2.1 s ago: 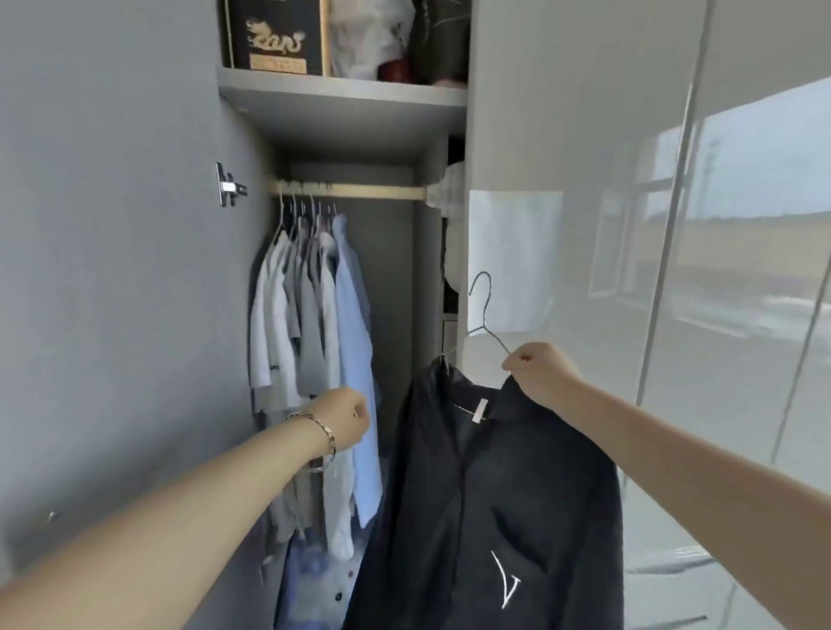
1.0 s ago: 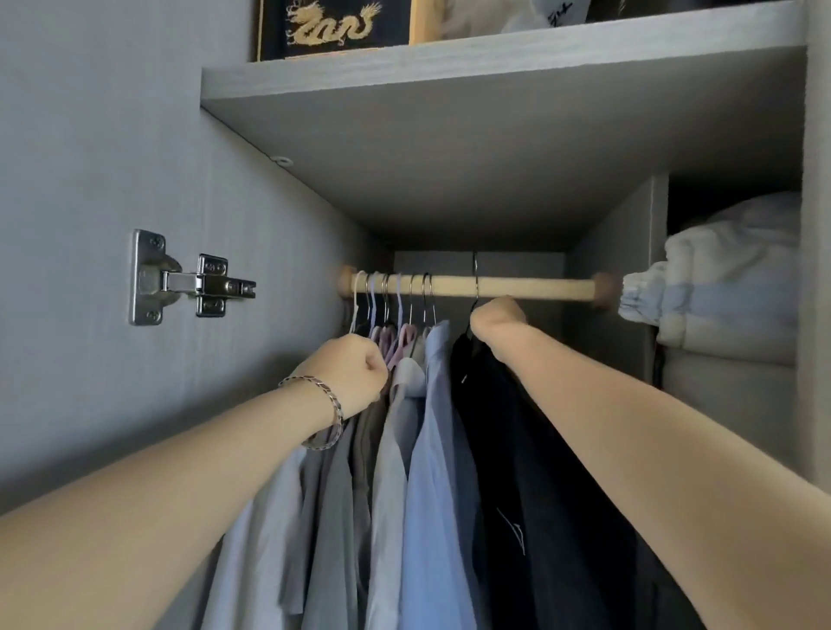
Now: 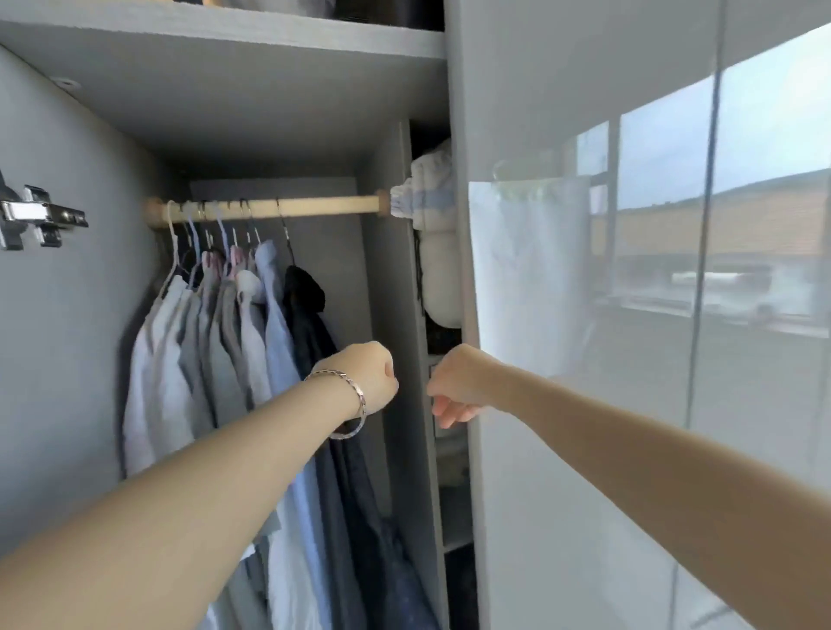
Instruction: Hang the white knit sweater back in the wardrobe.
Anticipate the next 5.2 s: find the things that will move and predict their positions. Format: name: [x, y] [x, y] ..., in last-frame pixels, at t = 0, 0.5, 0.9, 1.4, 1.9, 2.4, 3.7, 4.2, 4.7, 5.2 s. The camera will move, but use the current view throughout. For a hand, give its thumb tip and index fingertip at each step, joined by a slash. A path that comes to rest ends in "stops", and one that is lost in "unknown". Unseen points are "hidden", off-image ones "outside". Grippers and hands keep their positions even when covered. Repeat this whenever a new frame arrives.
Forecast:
white knit sweater with black trim: hidden hidden hidden hidden hidden hidden [622, 627] [492, 459] [402, 372] [330, 399]

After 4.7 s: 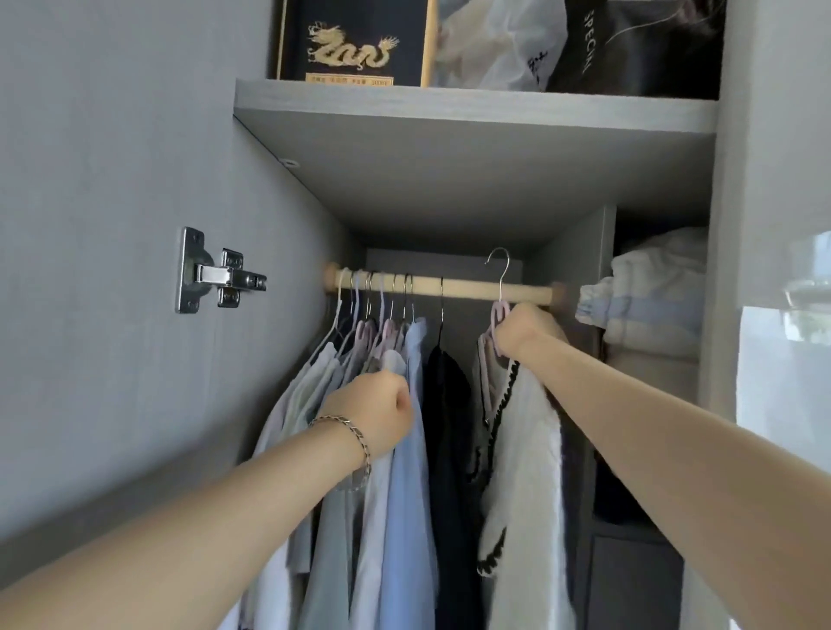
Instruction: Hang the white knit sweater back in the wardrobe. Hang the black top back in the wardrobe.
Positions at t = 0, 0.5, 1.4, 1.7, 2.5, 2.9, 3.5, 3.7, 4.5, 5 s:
white knit sweater with black trim: [526, 494] [438, 490] hidden hidden hidden hidden hidden hidden [454, 568] [454, 568]
left hand: [393, 395]/[401, 412] [392, 372]/[401, 384] unknown
right hand: [506, 321]/[510, 326] [440, 359]/[436, 349] unknown

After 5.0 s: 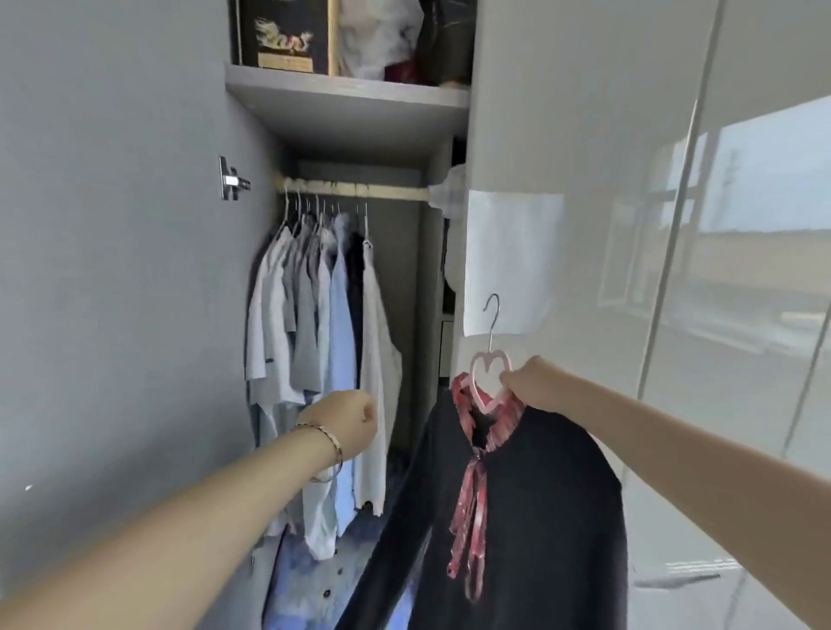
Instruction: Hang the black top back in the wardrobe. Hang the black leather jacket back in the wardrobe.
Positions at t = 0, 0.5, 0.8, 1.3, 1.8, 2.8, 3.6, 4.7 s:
black top with red collar and bow: [519, 520] [428, 361] [410, 304] [395, 297] [383, 323] hidden hidden hidden
left hand: [358, 406]/[370, 421] [350, 275]/[355, 285] [333, 226]/[339, 238] [327, 220]/[335, 228] [367, 243]/[368, 249] unknown
right hand: [497, 373]/[501, 386] [430, 274]/[427, 281] [407, 227]/[403, 234] [376, 233]/[377, 235] [395, 279]/[394, 287] unknown

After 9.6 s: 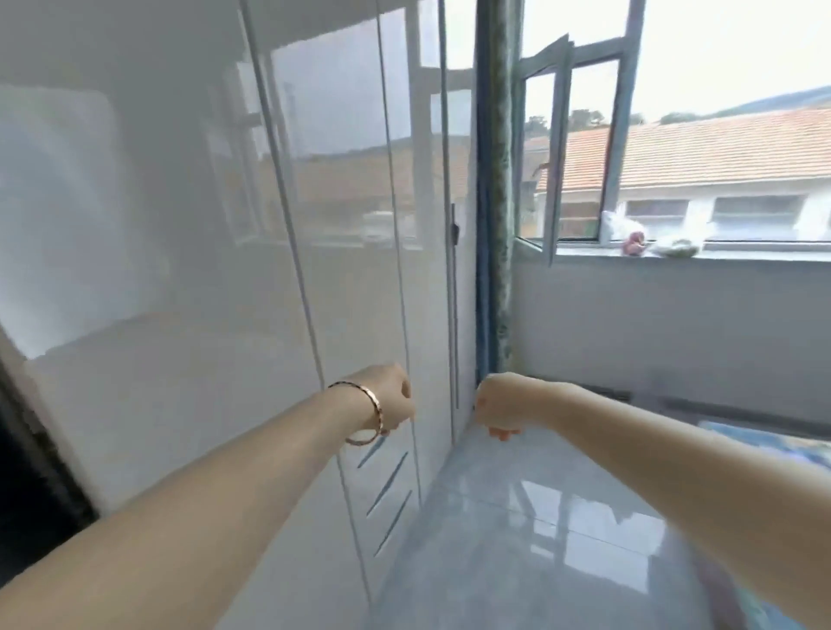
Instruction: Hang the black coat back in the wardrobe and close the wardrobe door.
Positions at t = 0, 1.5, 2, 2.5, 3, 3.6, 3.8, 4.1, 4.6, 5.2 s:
black zip-up coat: hidden outside outside outside outside outside outside outside outside [508, 519]
left hand: [384, 405]/[387, 419] outside outside outside outside outside outside outside [753, 419]/[752, 429] [281, 516]/[298, 526]

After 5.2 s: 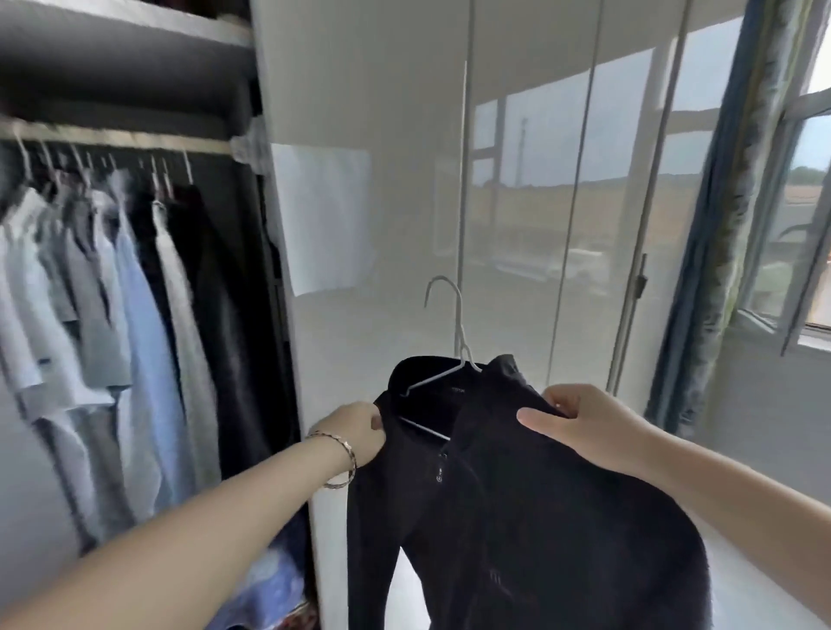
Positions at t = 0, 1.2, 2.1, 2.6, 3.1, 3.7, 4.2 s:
black shirt with white logo: [152, 273] [152, 273] [152, 273] [152, 273] [152, 273] [152, 273] [133, 216]
white knit sweater with black trim: [191, 357] [191, 357] [191, 357] [191, 357] [191, 357] [221, 277] [223, 286]
black top with red collar and bow: hidden [186, 261] [186, 261] [186, 261] [186, 261] [226, 256] [217, 211]
black leather jacket: [234, 357] [234, 357] [234, 357] [234, 357] [234, 357] [277, 289] [243, 279]
black zip-up coat: [532, 526] [242, 324] [234, 261] [235, 266] [240, 267] [250, 257] [226, 201]
light blue shirt: [156, 364] [156, 364] [156, 364] [156, 364] [156, 364] [156, 364] [140, 283]
pale grey collared shirt: [119, 344] [119, 344] [119, 344] [119, 344] [119, 344] [119, 344] [101, 276]
left hand: [371, 430]/[378, 440] [122, 251]/[136, 263] [109, 197]/[125, 207] [109, 190]/[124, 199] [109, 188]/[124, 192] [197, 217]/[191, 215] [135, 207]/[121, 193]
right hand: [509, 409]/[553, 427] [233, 230]/[228, 229] [200, 199]/[214, 208] [219, 202]/[224, 184] [223, 201]/[227, 197] [217, 199]/[210, 192] [154, 209]/[166, 196]

